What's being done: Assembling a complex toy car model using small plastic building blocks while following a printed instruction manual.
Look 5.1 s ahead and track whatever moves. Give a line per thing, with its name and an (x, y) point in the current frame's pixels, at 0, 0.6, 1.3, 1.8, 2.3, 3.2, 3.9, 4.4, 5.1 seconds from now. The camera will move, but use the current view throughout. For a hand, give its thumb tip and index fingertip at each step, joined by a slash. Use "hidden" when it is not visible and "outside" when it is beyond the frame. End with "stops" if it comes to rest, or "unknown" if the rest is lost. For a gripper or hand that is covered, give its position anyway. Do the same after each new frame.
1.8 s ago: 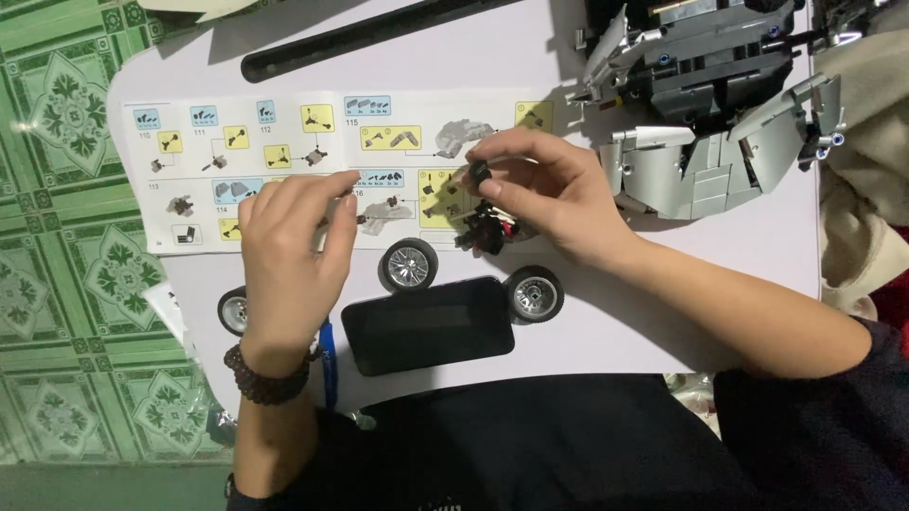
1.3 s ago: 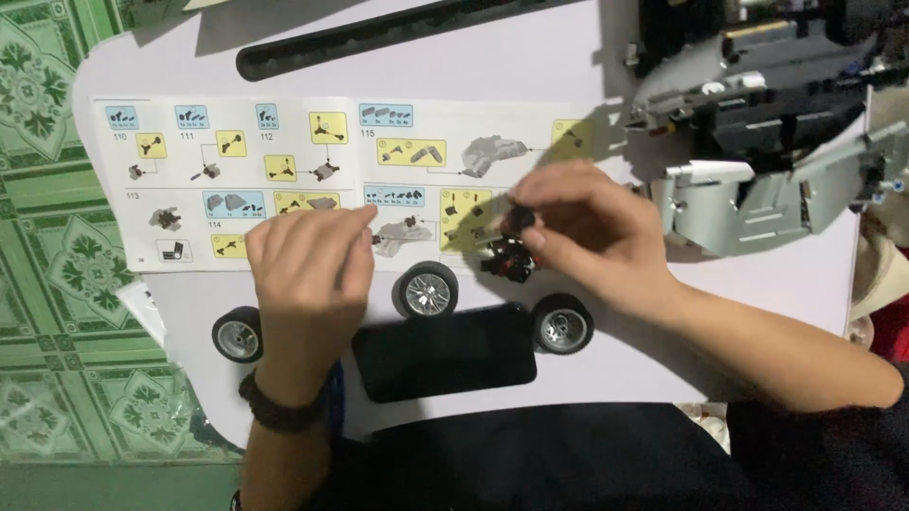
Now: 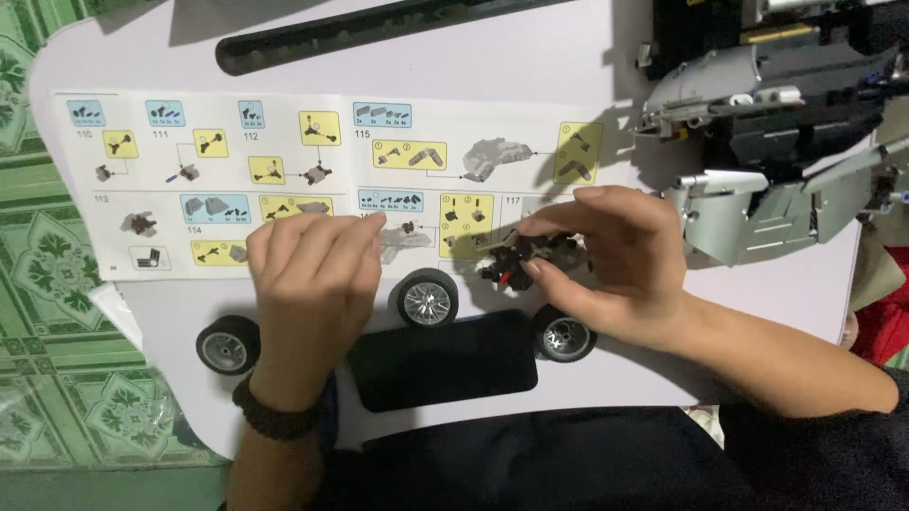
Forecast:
small black connector block: (524, 248) (468, 318) (434, 256) (426, 250) (412, 239) (416, 240) (451, 295) (480, 339) (473, 338)
left hand: (368, 240)/(379, 223) (495, 341)/(467, 286) (439, 271)/(431, 245) (430, 270)/(421, 241) (411, 253)/(405, 227) (415, 253)/(411, 230) (482, 328)/(485, 314) (479, 336)/(495, 314) (475, 345)/(480, 321)
right hand: (533, 272)/(583, 196) (491, 335)/(485, 341) (585, 243)/(559, 230) (547, 266)/(551, 260) (536, 265)/(553, 266) (553, 264)/(534, 257) (516, 367)/(485, 368) (516, 358)/(501, 361) (500, 341)/(493, 343)

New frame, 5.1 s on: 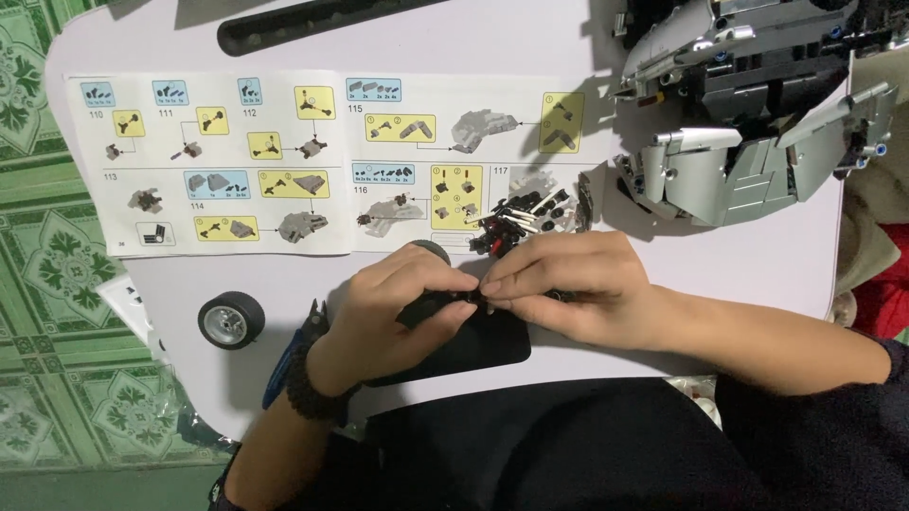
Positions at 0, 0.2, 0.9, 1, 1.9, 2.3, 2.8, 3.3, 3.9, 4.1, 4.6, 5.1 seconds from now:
small black connector block: (470, 297) (469, 297) (469, 296) (468, 296) (405, 228) (413, 227) (414, 231) (376, 216) (381, 208) (389, 202) (384, 204) (398, 227)
short red axle pin: hidden hidden hidden hidden (407, 212) (414, 212) (419, 217) (375, 197) (382, 187) (394, 182) (385, 185) (394, 221)
left hand: (473, 306)/(477, 283) (472, 307)/(479, 286) (474, 306)/(476, 286) (474, 307)/(477, 285) (409, 243)/(398, 210) (414, 251)/(404, 212) (416, 250)/(404, 216) (386, 237)/(365, 205) (384, 228)/(372, 193) (393, 218)/(384, 181) (389, 223)/(374, 188) (414, 243)/(390, 220)
right hand: (495, 296)/(489, 297) (493, 299)/(486, 299) (489, 299)/(482, 302) (491, 300)/(483, 301) (497, 313)/(496, 321) (496, 308)/(499, 310) (564, 241)/(585, 247) (540, 238)/(509, 216) (545, 219)/(525, 219) (544, 194)/(507, 194) (507, 235)/(501, 226) (484, 292)/(479, 291)

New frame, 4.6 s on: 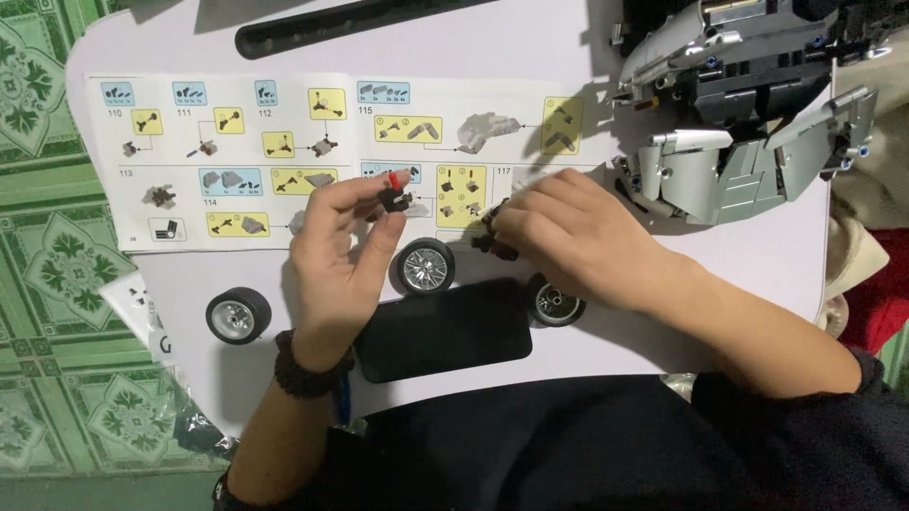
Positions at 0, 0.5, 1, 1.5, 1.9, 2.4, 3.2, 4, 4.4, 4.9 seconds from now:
small black connector block: (393, 200) (407, 223) (445, 249) (472, 265) (473, 272) (472, 268) (480, 273) (478, 266) stops
short red axle pin: (395, 182) (403, 217) (446, 235) (471, 254) (476, 257) (483, 252) (487, 259) (480, 250) stops
small black pin connector: hidden hidden (486, 254) (487, 267) (489, 273) (491, 269) (490, 277) (490, 268) stops
left hand: (399, 218)/(384, 185) (421, 238)/(399, 216) (431, 255)/(432, 240) (463, 274)/(460, 249) (456, 277)/(460, 260) (443, 260)/(455, 252) (463, 273)/(468, 260) (455, 266)/(466, 251) (456, 260)/(467, 247) (457, 267)/(466, 250)
right hand: (510, 231)/(504, 223) (489, 285)/(484, 285) (506, 265)/(495, 269) (496, 273)/(487, 280) (504, 277)/(494, 282) (504, 277)/(501, 285) (505, 281)/(497, 282) (502, 268)/(500, 267) (504, 264)/(495, 263) (511, 264)/(504, 266)

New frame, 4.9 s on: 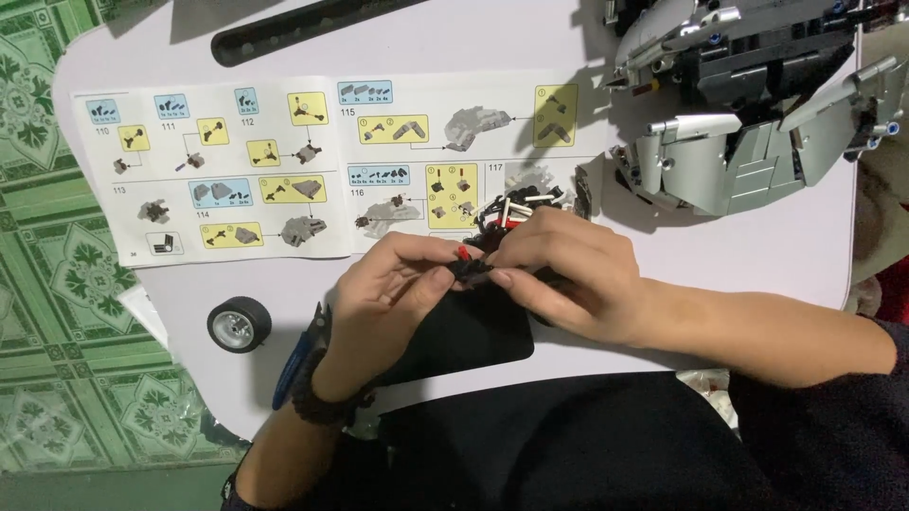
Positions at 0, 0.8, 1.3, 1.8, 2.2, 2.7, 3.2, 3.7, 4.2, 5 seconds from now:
small black connector block: (469, 271) (470, 279) (469, 281) (459, 284) (479, 295) (482, 297) (477, 285) (474, 296) (468, 310) (480, 325)
short red axle pin: (463, 254) (473, 267) (474, 264) (463, 266) (483, 282) hidden hidden hidden hidden hidden
left hand: (445, 273)/(455, 254) (446, 275)/(465, 253) (443, 273)/(465, 256) (442, 276)/(464, 264) (458, 292)/(476, 277) (464, 291)/(483, 284) (460, 300)/(471, 270) (466, 307)/(483, 280) (475, 323)/(500, 303) (489, 338)/(493, 301)
right hand: (498, 271)/(491, 272) (491, 282)/(488, 280) (485, 287)/(479, 285) (486, 298)/(483, 250) (487, 299)/(476, 269) (486, 303)/(477, 279) (478, 299)/(468, 265) (480, 295)/(468, 288) (480, 311)/(489, 329) (496, 319)/(478, 311)

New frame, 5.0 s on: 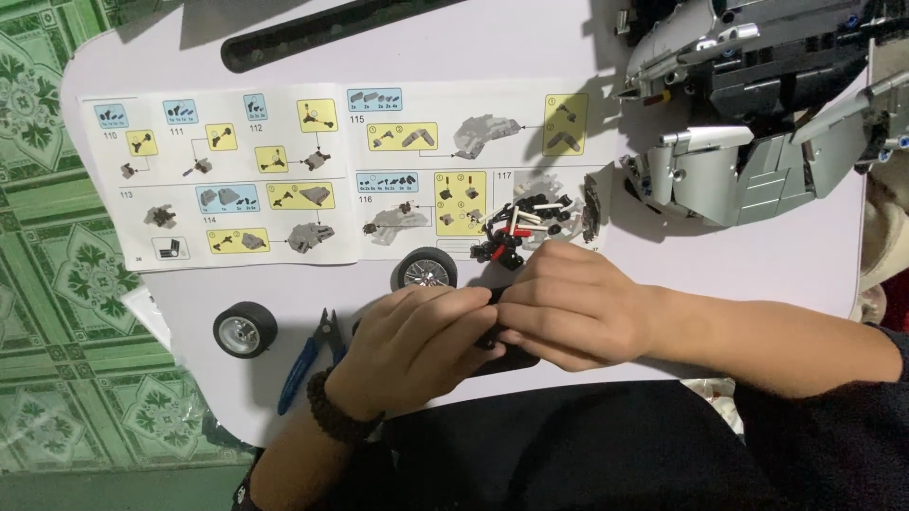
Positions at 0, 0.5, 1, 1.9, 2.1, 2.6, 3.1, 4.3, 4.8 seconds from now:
small black connector block: (489, 335) (489, 334) (492, 333) (488, 318) (479, 313) (412, 247) (388, 234) (404, 229) (414, 241)
left hand: (497, 348)/(502, 311) (487, 336)/(489, 314) (493, 340)/(491, 315) (467, 345)/(458, 269) (493, 352)/(478, 286) (413, 265)/(405, 224) (402, 250)/(389, 222) (410, 247)/(398, 210) (410, 261)/(413, 226)
right hand: (505, 329)/(487, 321) (504, 333)/(479, 319) (486, 342)/(470, 321) (499, 313)/(483, 302) (492, 307)/(475, 301) (513, 336)/(496, 335) (502, 323)/(488, 320) (493, 312)/(485, 312) (496, 306)/(485, 305)

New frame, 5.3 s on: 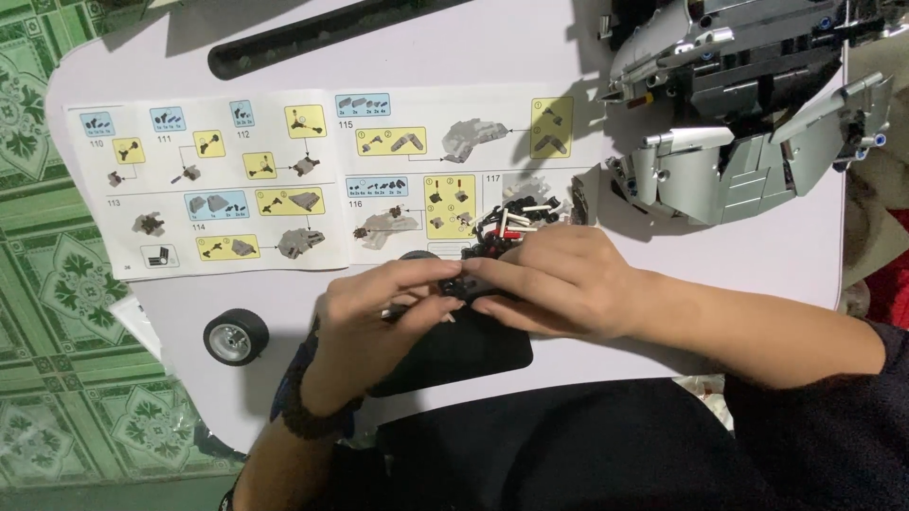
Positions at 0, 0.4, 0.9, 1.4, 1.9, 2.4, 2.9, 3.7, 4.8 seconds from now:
small black connector block: (460, 287) (461, 293) (467, 302) (465, 305) (462, 301) (441, 294) (435, 298) (444, 305) (470, 318)
left hand: (449, 299)/(450, 260) (459, 303)/(456, 271) (453, 304)/(467, 288) (470, 330)/(472, 287) (466, 318)/(467, 296) (456, 306)/(446, 279) (459, 311)/(446, 280) (464, 305)/(444, 293) (477, 329)/(478, 301)
right hand: (482, 296)/(472, 271) (479, 293)/(470, 285) (478, 297)/(477, 303) (481, 306)/(480, 312) (620, 485)/(576, 485) unknown

